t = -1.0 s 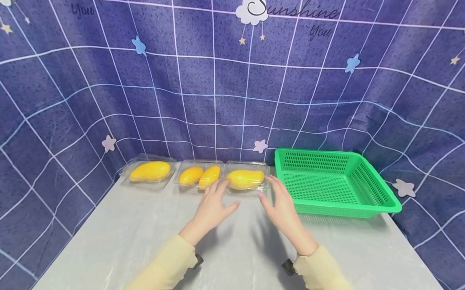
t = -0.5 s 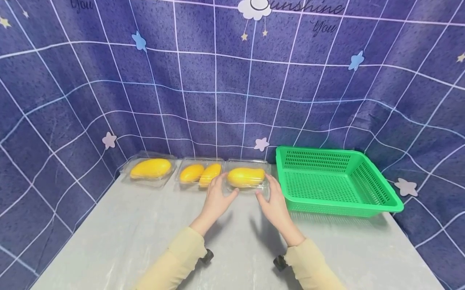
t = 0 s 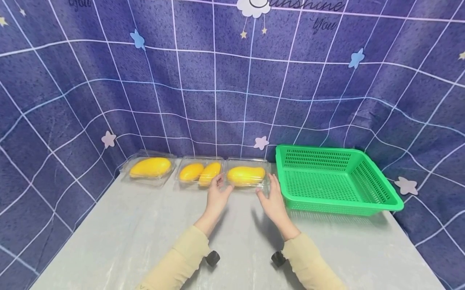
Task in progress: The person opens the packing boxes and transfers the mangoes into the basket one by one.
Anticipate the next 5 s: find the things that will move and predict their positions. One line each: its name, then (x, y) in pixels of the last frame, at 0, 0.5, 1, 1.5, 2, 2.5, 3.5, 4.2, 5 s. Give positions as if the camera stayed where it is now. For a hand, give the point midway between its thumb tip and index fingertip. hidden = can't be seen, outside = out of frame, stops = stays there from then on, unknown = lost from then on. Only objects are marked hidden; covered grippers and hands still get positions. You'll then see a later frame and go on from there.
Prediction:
clear plastic clamshell box: (246, 175) (246, 175) (246, 175) (246, 174) (247, 174) (248, 175) (246, 181) (247, 186) (247, 191)
large yellow mango: (246, 176) (246, 176) (246, 176) (246, 176) (246, 176) (248, 176) (246, 183) (246, 188) (246, 194)
left hand: (222, 179) (220, 184) (220, 185) (221, 182) (223, 181) (226, 181) (223, 190) (223, 196) (222, 201)
right hand: (259, 181) (266, 183) (267, 183) (264, 182) (262, 183) (263, 183) (262, 192) (264, 198) (265, 204)

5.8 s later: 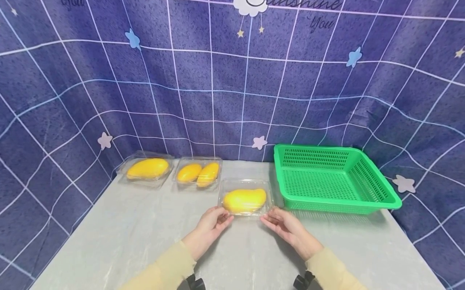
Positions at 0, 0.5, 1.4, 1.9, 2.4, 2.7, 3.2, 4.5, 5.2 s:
clear plastic clamshell box: (246, 198) (245, 202) (246, 210) (246, 215) stops
large yellow mango: (245, 201) (245, 205) (245, 213) stops
left hand: (221, 210) (218, 214) (216, 224) (215, 229) (215, 231) (214, 230) (208, 222) (242, 223) (256, 225)
right hand: (265, 212) (265, 218) (268, 226) (269, 230) stops

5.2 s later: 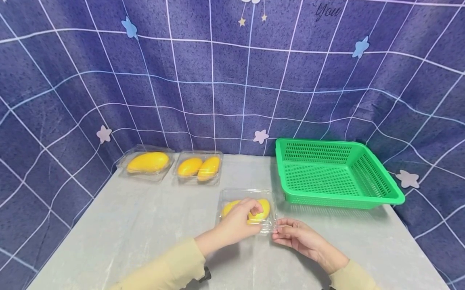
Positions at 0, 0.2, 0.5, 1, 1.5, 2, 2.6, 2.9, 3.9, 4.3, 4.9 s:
left hand: (256, 220) (258, 220) (261, 223) (265, 227) (266, 229) (267, 229) (267, 227) stops
right hand: (272, 229) (271, 228) (271, 227) (271, 225) (271, 222) stops

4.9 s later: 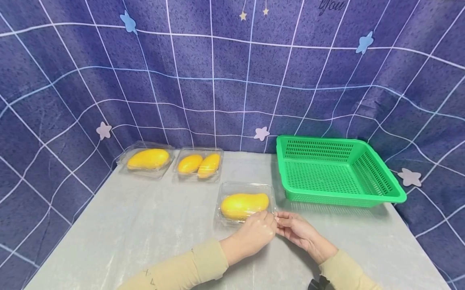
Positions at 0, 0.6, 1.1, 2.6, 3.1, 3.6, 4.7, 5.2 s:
clear plastic clamshell box: (246, 205) (246, 205) (244, 205) (246, 205) (246, 205) (246, 202) (246, 198) (246, 193)
left hand: (266, 222) (265, 223) (267, 210) (267, 195) (241, 180) (224, 174) (214, 165) (216, 162)
right hand: (268, 219) (268, 219) (269, 220) (274, 197) (275, 195) (275, 190) (274, 181) (273, 181)

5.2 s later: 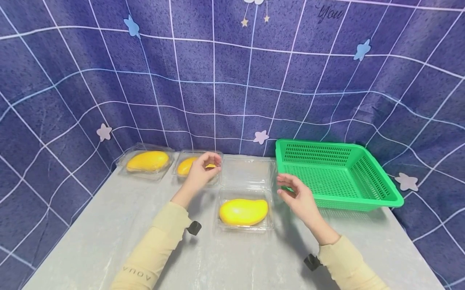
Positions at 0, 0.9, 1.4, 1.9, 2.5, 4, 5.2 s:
large yellow mango: (244, 212) (244, 212) (244, 212) (243, 212) (243, 212) (242, 210) (242, 198)
right hand: (273, 184) (255, 193) (243, 210) (240, 214) (234, 216) (234, 216) (234, 203)

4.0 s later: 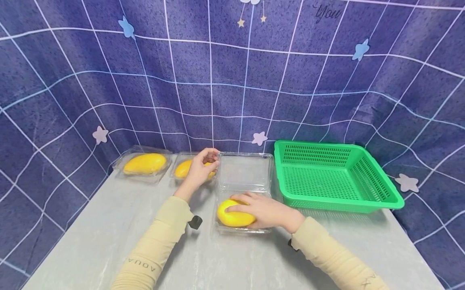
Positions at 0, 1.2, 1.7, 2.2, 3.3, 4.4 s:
large yellow mango: (240, 213) (239, 201) (244, 191) (254, 179) (287, 154) (295, 147)
right hand: (232, 219) (232, 207) (238, 199) (248, 186) (282, 160) (289, 150)

